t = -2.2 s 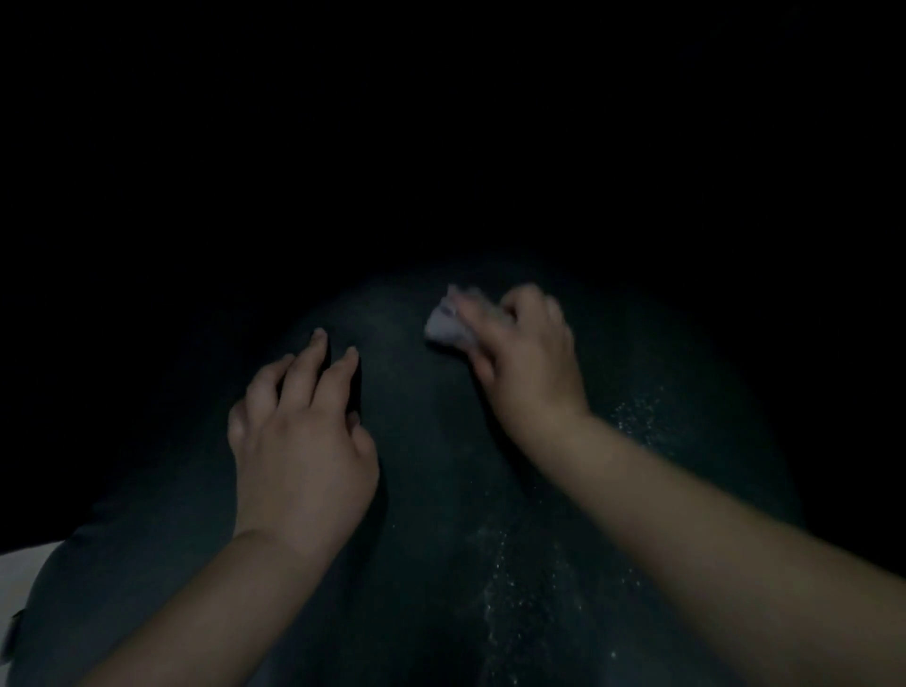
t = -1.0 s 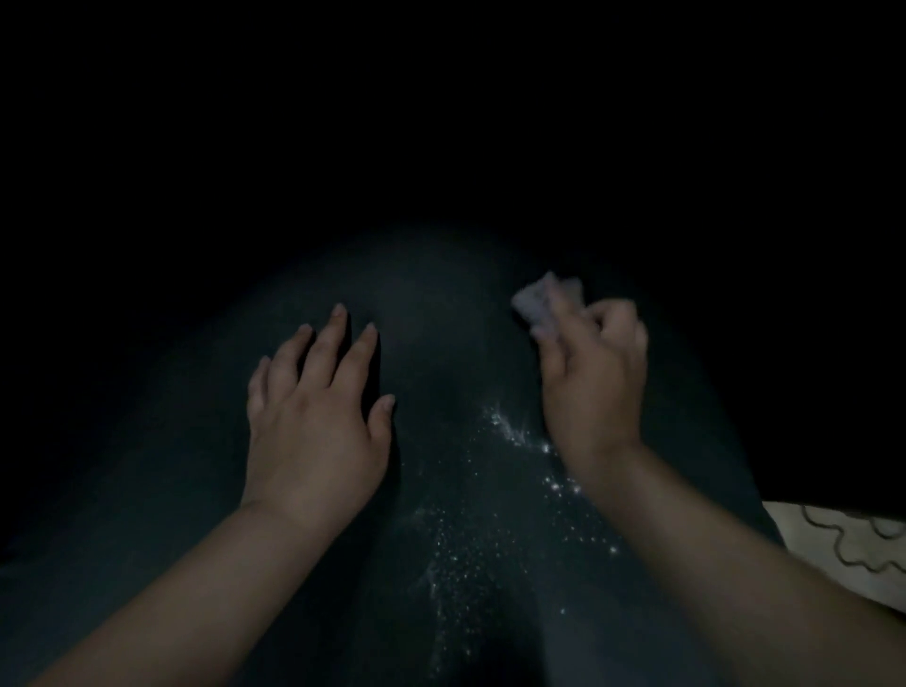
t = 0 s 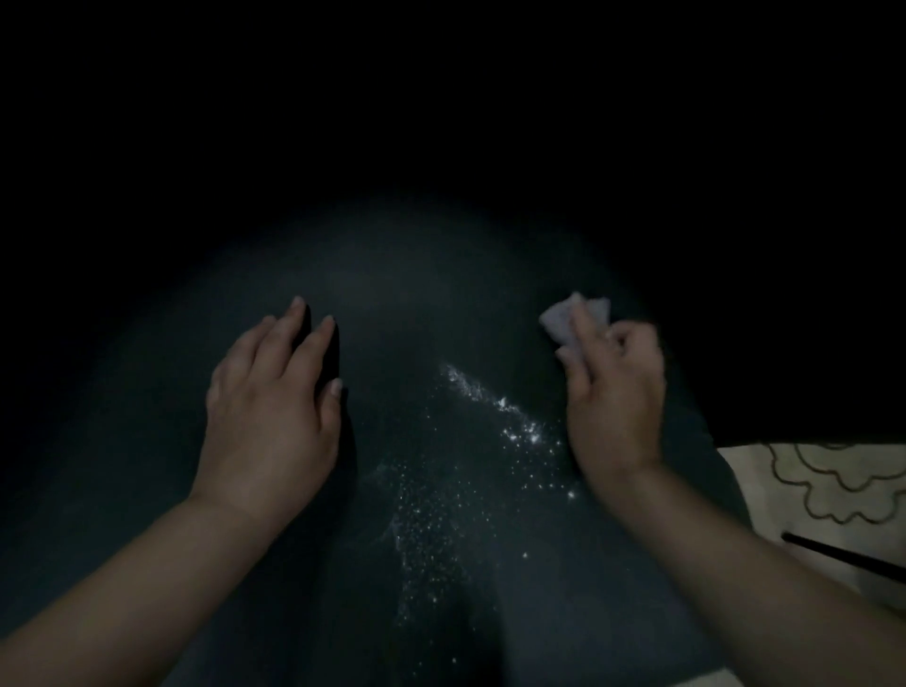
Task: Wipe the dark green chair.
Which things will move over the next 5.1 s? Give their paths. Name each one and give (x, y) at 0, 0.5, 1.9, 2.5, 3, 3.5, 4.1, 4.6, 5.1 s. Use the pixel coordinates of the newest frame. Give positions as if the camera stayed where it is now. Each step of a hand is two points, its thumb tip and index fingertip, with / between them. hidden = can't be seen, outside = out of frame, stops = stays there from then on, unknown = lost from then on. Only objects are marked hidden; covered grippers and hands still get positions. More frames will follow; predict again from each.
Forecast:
small grey cloth: (573, 320) (545, 402) (547, 348) (406, 341) (420, 344) (437, 454) (433, 456) (450, 378) (389, 348)
left hand: (334, 388)/(321, 326) (333, 402)/(323, 340) (277, 497)/(273, 430) (277, 505)/(269, 433) (268, 533)/(264, 461) (231, 573)/(231, 497) (238, 570)/(243, 500) (238, 563)/(243, 497) (211, 571)/(228, 501)
right hand: (568, 351)/(576, 296) (523, 422)/(534, 381) (539, 365)/(563, 315) (413, 363)/(404, 312) (423, 369)/(410, 321) (453, 472)/(457, 397) (451, 483)/(441, 427) (457, 415)/(459, 337) (387, 381)/(408, 305)

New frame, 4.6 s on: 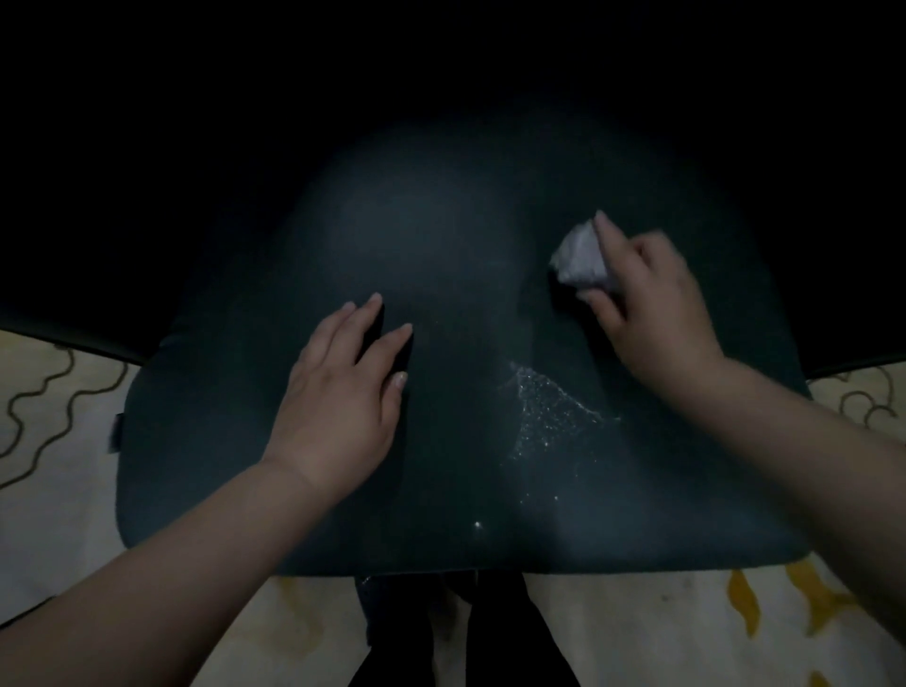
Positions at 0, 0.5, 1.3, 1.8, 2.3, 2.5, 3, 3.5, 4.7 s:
small grey cloth: (582, 258) (534, 224) (511, 369) (558, 386) (542, 381) (485, 380) (414, 421) (386, 456) (406, 568)
left hand: (397, 376)/(399, 329) (372, 380)/(386, 331) (401, 420)/(399, 360) (415, 446)/(413, 389) (382, 444)/(379, 389) (376, 440)/(373, 386) (336, 442)/(332, 386) (315, 458)/(315, 402) (270, 513)/(267, 453)
right hand: (582, 292)/(598, 220) (527, 253)/(558, 186) (522, 382)/(504, 333) (553, 409)/(585, 354) (524, 402)/(566, 350) (473, 402)/(518, 339) (417, 452)/(431, 388) (392, 484)/(414, 427) (435, 592)/(393, 557)

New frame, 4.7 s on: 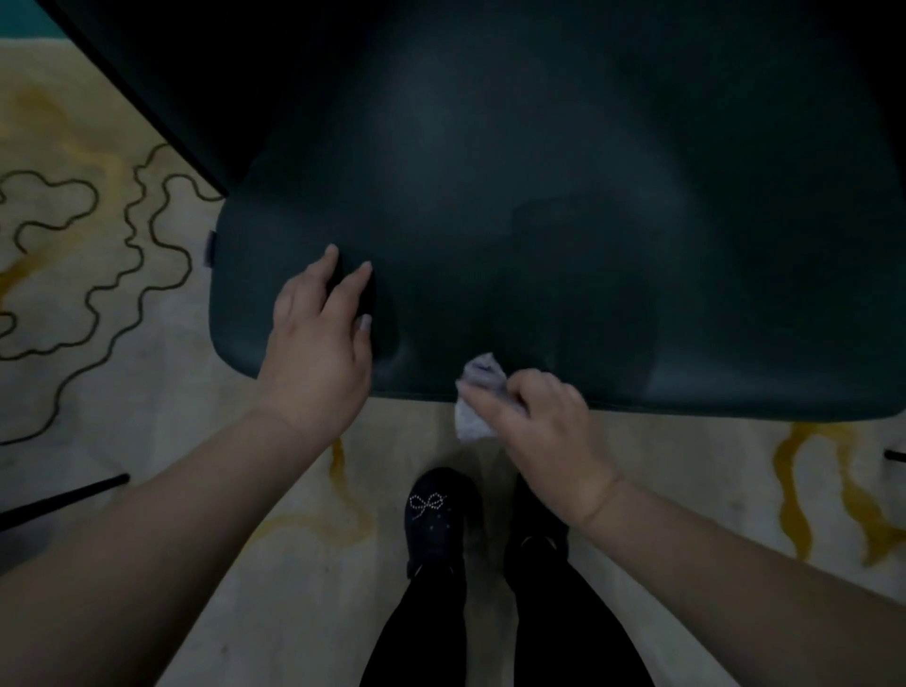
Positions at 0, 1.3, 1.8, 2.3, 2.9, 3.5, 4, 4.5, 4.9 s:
small grey cloth: (481, 395) (627, 125) (624, 49) (476, 24) (356, 165) (475, 273) outside hidden hidden
left hand: (361, 312)/(357, 258) (385, 255)/(368, 193) (379, 224)/(362, 171) (339, 259)/(283, 203) (316, 284)/(254, 232) (304, 308)/(247, 236) unknown
right hand: (508, 424)/(471, 378) (620, 131)/(650, 88) (621, 61)/outside (482, 43)/outside (365, 185)/(350, 121) (489, 304)/(450, 237) outside unknown

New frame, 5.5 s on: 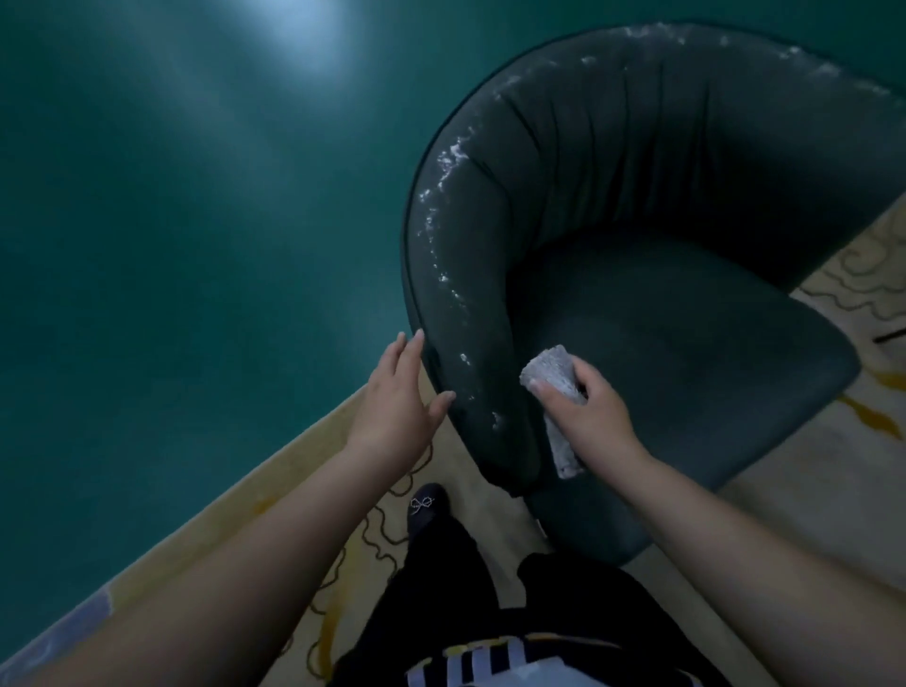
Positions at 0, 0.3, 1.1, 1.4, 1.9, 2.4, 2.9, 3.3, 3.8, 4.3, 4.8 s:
small grey cloth: (553, 394) (509, 392) (505, 380) (483, 379) (493, 329) (471, 328) (454, 299) (445, 266) (433, 209) (448, 169) (455, 172)
left hand: (452, 389)/(415, 326) (453, 380)/(424, 308) (451, 380)/(408, 296) (447, 379)/(406, 292) (447, 379)/(412, 296) (442, 353)/(409, 278) (433, 316)/(407, 243) (420, 285)/(408, 211) (416, 270)/(408, 194) stops
right hand: (533, 380)/(539, 355) (498, 395)/(519, 358) (498, 385)/(516, 351) (473, 389)/(492, 347) (489, 334)/(502, 299) (465, 343)/(477, 298) (444, 314)/(453, 269) (435, 283)/(444, 238) (426, 225)/(432, 185) (437, 184)/(448, 148) (444, 188)/(458, 150)

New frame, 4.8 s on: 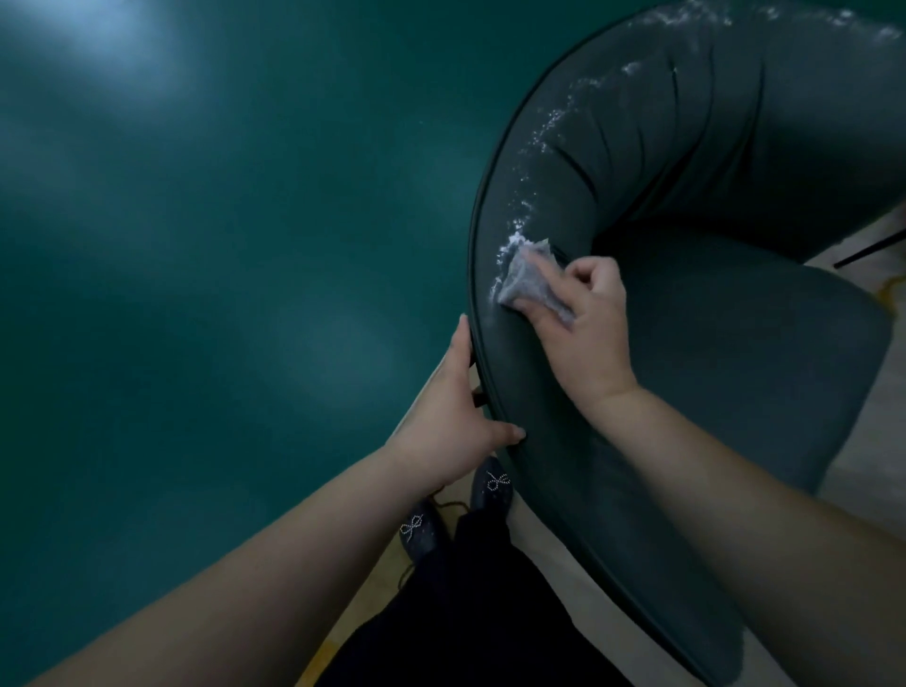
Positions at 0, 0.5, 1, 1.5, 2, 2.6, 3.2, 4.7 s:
small grey cloth: (531, 278) (514, 203) (518, 263) (547, 267) (534, 251) (500, 276) (535, 350) (548, 265)
left hand: (522, 435)/(471, 312) (517, 419)/(468, 305) (522, 414)/(493, 293) (520, 414)/(475, 293) (521, 416)/(469, 299) (517, 415)/(472, 300) (511, 419)/(468, 306) (483, 213)/(473, 188)
right hand: (517, 300)/(530, 247) (502, 219)/(511, 173) (508, 278)/(509, 230) (542, 278)/(545, 242) (525, 256)/(532, 241) (488, 290)/(482, 251) (524, 367)/(510, 328) (532, 283)/(539, 233)

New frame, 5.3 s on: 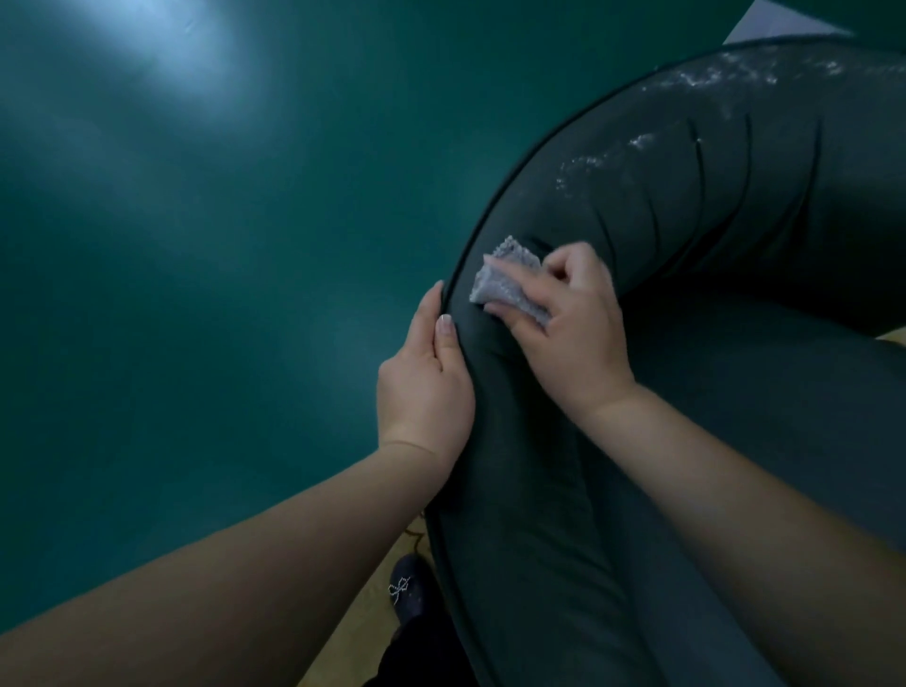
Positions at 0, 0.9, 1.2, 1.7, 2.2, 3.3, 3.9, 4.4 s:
small grey cloth: (508, 279) (482, 312) (467, 320) (449, 300) (466, 537) (550, 185) (617, 149) (603, 154)
left hand: (439, 319)/(440, 282) (427, 323)/(440, 301) (404, 324)/(435, 332) (383, 313)/(432, 349) (403, 309)/(432, 347) (502, 162)/(537, 174) (564, 113)/(568, 148) (564, 117)/(558, 153)
right hand: (490, 299)/(490, 249) (467, 328)/(470, 284) (455, 343)/(449, 296) (430, 320)/(429, 288) (451, 548)/(442, 497) (532, 196)/(553, 154) (593, 158)/(627, 114) (581, 165)/(603, 122)

